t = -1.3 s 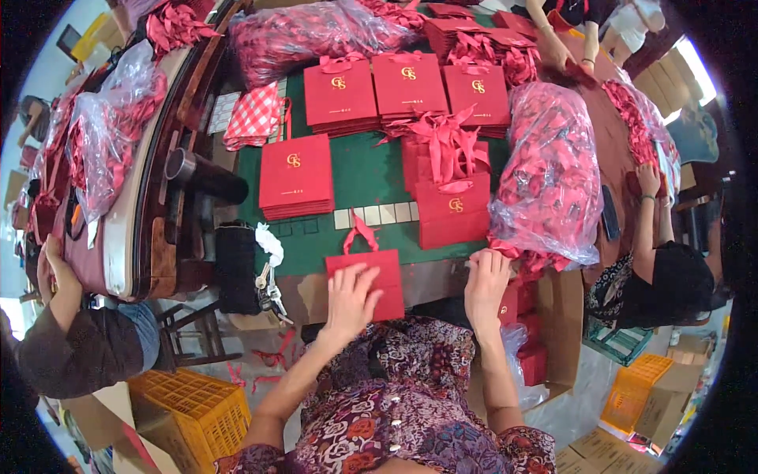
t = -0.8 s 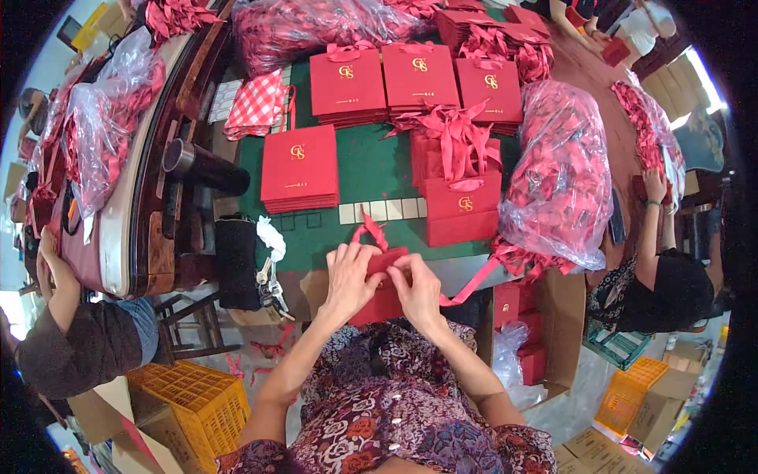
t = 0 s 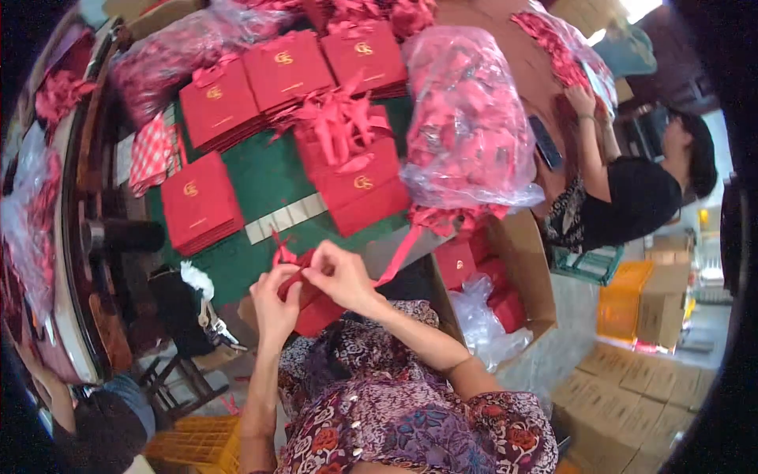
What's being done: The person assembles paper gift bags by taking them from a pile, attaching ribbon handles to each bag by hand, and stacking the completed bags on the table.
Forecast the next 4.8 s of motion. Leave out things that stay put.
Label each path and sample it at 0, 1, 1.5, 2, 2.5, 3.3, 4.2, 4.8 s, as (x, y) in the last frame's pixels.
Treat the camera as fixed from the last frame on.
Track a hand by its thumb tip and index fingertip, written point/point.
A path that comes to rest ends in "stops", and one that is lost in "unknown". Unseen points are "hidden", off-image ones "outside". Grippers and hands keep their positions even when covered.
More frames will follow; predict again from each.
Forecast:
red paper gift bag with gold logo: (310, 299) (311, 302) (311, 300) (313, 298) (316, 295) (309, 273) (298, 273) (309, 277)
red ribbon handle: (392, 267) (389, 259) (374, 281) (372, 283) (355, 266) (331, 248) (320, 251) (322, 243)
left hand: (300, 283)/(298, 271) (305, 284)/(296, 277) (320, 285)/(321, 282) (321, 289)/(327, 283) (328, 280)/(330, 277) (375, 291)/(363, 264) (314, 291)/(320, 287) (286, 261)/(279, 246)
right hand: (307, 271)/(319, 269) (307, 269)/(306, 264) (328, 271)/(327, 264) (329, 273)/(332, 265) (332, 237)/(338, 233) (336, 249)/(330, 248) (323, 307)/(314, 296) (303, 265)/(307, 258)

